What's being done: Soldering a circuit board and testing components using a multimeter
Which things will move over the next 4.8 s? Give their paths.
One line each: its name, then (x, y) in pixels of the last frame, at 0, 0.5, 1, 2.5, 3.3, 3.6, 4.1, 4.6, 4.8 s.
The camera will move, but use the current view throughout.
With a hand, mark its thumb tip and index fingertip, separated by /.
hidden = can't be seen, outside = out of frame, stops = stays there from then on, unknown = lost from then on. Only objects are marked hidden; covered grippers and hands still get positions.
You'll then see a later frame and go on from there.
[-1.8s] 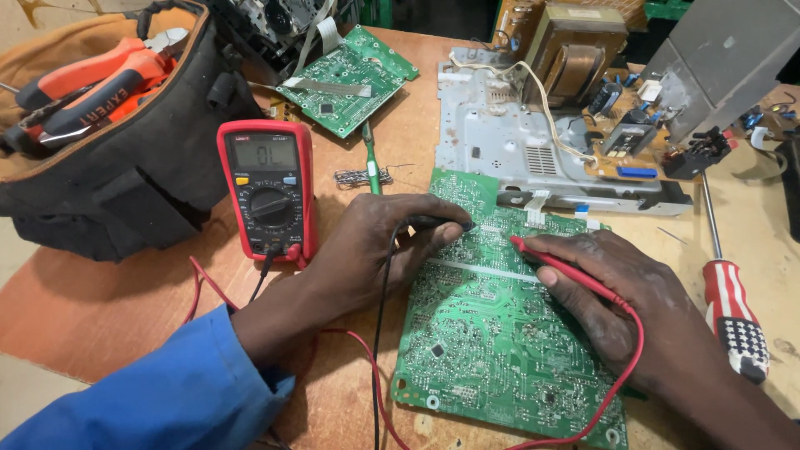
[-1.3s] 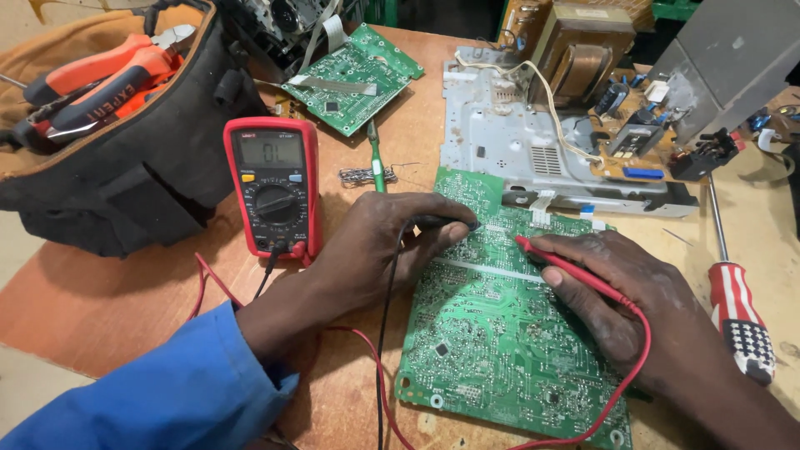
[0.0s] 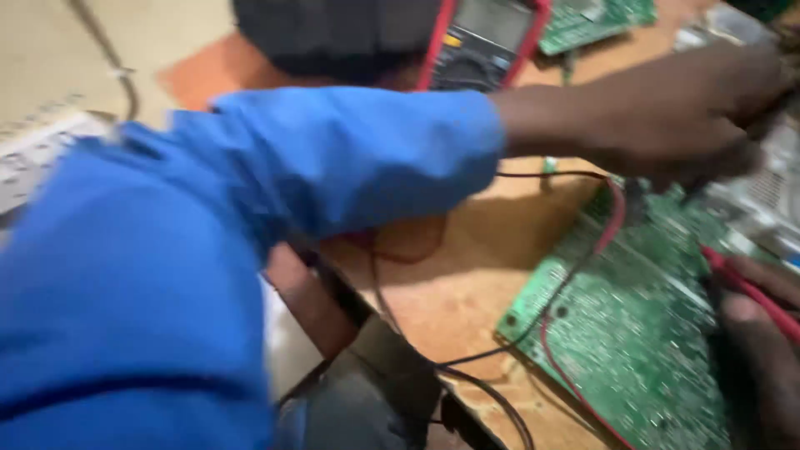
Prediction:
red multimeter probe: (779, 302) (770, 297) (785, 317) (770, 324) (768, 321) (769, 319) outside outside outside
black multimeter probe: (758, 127) (685, 145) (684, 163) (675, 189) (648, 188) (659, 180) (676, 182) (694, 202) (697, 224)
left hand: (743, 158)/(756, 116) (761, 175)/(688, 173) (738, 197)/(717, 204) (695, 213)/(707, 203) (660, 188)/(688, 231) (652, 189)/(675, 217) (671, 189)/(709, 211) (754, 224)/(725, 247) (769, 251)/(720, 271)

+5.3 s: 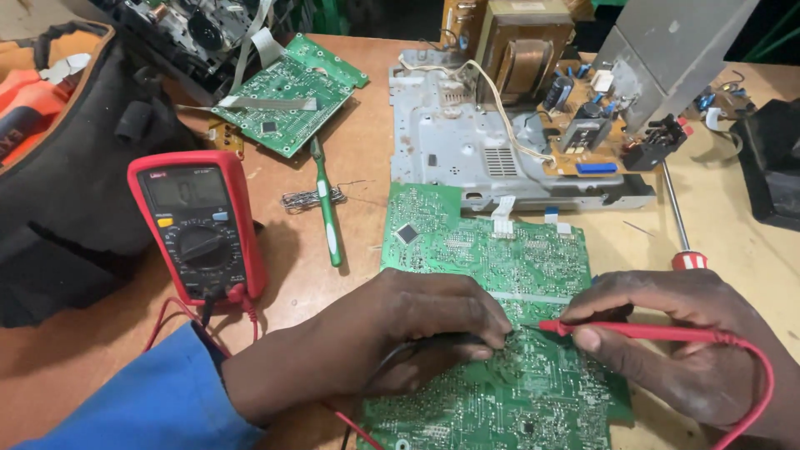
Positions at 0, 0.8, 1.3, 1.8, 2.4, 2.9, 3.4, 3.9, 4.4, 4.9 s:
red multimeter probe: (629, 331) (629, 339) (632, 345) (629, 351) stops
black multimeter probe: (452, 339) (455, 335) (453, 334) (450, 316) (452, 317) (452, 318) (450, 318) (448, 319) (448, 320) (451, 327)
left hand: (486, 356)/(500, 349) (486, 356)/(495, 347) (486, 351)/(494, 348) (488, 343)/(496, 329) (488, 344)/(496, 331) (488, 343)/(495, 331) (488, 342)/(497, 330) (488, 346)/(496, 330) (486, 346)/(495, 331) (489, 353)/(494, 336)
right hand: (579, 334)/(555, 321) (575, 339)/(558, 341) (578, 348)/(565, 342) (573, 351)/(560, 348) (576, 353)/(564, 350) (575, 356)/(563, 349) (574, 353)/(565, 348) (573, 357)/(565, 352) (575, 356)/(564, 348) (570, 350)/(557, 350)

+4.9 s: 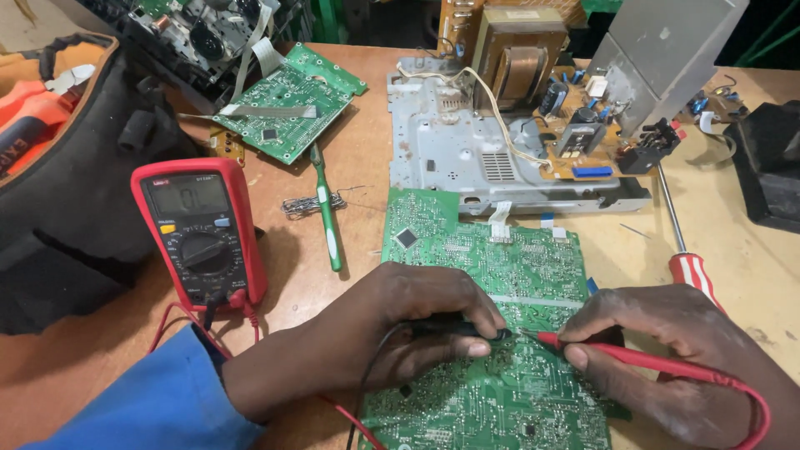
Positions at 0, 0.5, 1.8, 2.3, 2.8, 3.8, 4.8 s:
red multimeter probe: (625, 356) (633, 351) (612, 341) (627, 316) (627, 323) (629, 352) (620, 361)
black multimeter probe: (450, 328) (450, 322) (447, 324) (447, 317) (447, 311) (455, 318) (454, 326)
left hand: (487, 353)/(492, 337) (489, 347)/(496, 331) (482, 347)/(493, 330) (475, 344)/(488, 326) (478, 338)/(491, 318) (489, 345)/(496, 330) (491, 349)/(497, 337)
right hand: (568, 351)/(556, 351) (576, 343)/(556, 339) (573, 344)/(558, 336) (608, 310)/(606, 327) (603, 322)/(599, 318) (563, 348)/(547, 346) (560, 356)/(550, 353)

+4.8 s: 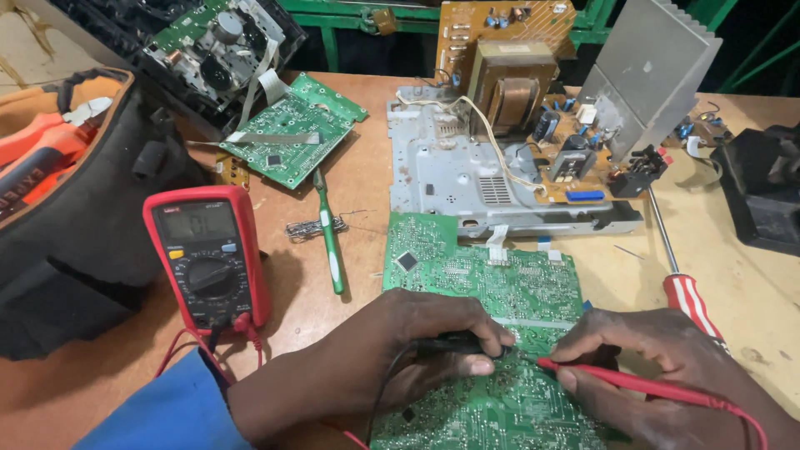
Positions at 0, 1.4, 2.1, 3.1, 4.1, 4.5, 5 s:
red multimeter probe: (619, 380) (633, 372) hidden (629, 325) (581, 307) (565, 312) (550, 326)
black multimeter probe: (454, 345) (450, 327) (452, 299) (457, 273) (418, 265) (429, 276) (416, 291)
left hand: (490, 368)/(496, 356) (490, 358)/(490, 347) (477, 330)/(470, 336) (500, 290)/(496, 285) (459, 252)/(462, 247) (461, 263)/(461, 258) (448, 276)/(446, 271)
right hand: (559, 375)/(549, 372) (567, 372)/(557, 363) (418, 368)/(407, 350) (574, 321)/(567, 298) (542, 306)/(534, 279) (539, 319)/(518, 286) (542, 338)/(516, 293)

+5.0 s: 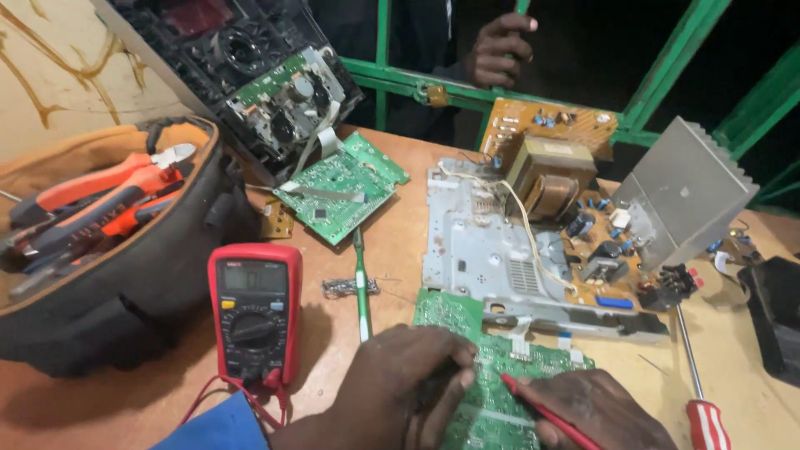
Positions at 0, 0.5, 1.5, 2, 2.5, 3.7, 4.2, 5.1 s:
red multimeter probe: (556, 421) (557, 415) (554, 416) (558, 419) (586, 397) (652, 426) (652, 431) (640, 447)
black multimeter probe: (436, 379) (436, 387) (429, 392) (428, 392) (432, 408) outside outside outside
left hand: (469, 371)/(467, 362) (462, 379)/(460, 370) (450, 384)/(445, 381) (448, 389)/(446, 382) (466, 405)/(461, 401) outside outside outside
right hand: (547, 432)/(525, 379) (546, 430)/(522, 376) (540, 431)/(513, 376) (543, 433)/(513, 376) (565, 403)/(540, 356) (616, 419)/(603, 402) (610, 423)/(603, 416) (604, 441)/(591, 418)

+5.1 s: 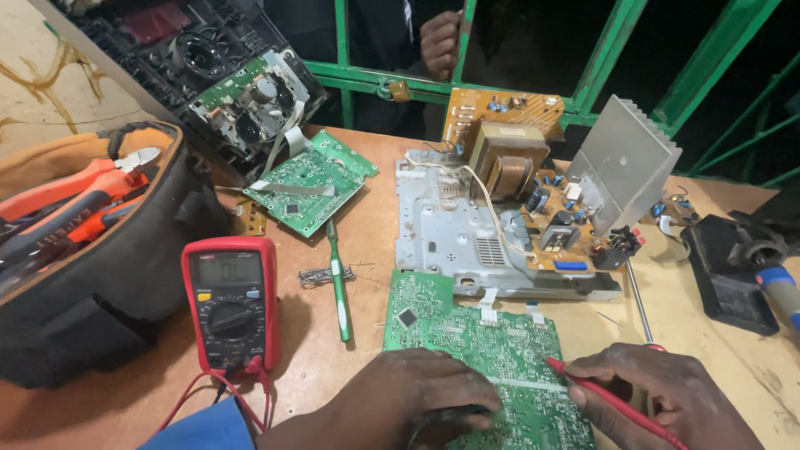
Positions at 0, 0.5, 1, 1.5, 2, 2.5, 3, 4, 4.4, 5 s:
red multimeter probe: (604, 394) (607, 395) (608, 400) (606, 398) (603, 398) (603, 384) (612, 356) (578, 322) (573, 331) (569, 335)
black multimeter probe: (455, 414) (455, 412) (456, 412) (455, 411) (456, 411) (458, 403) (462, 394) (467, 323) (463, 325) (461, 327)
left hand: (491, 426)/(496, 412) (487, 423)/(495, 411) (486, 420)/(497, 410) (483, 417)/(496, 408) (483, 417)/(497, 408) (481, 419)/(496, 392) (488, 407)/(498, 385) (499, 343)/(504, 337) (492, 345)/(488, 340) (491, 348)/(484, 348)
right hand: (573, 393)/(561, 375) (575, 394)/(557, 377) (571, 400)/(552, 376) (573, 401)/(550, 375) (573, 405)/(552, 376) (571, 393)/(551, 362) (582, 363)/(568, 349) (546, 325)/(545, 313) (541, 339)/(536, 344) (538, 343)/(533, 344)

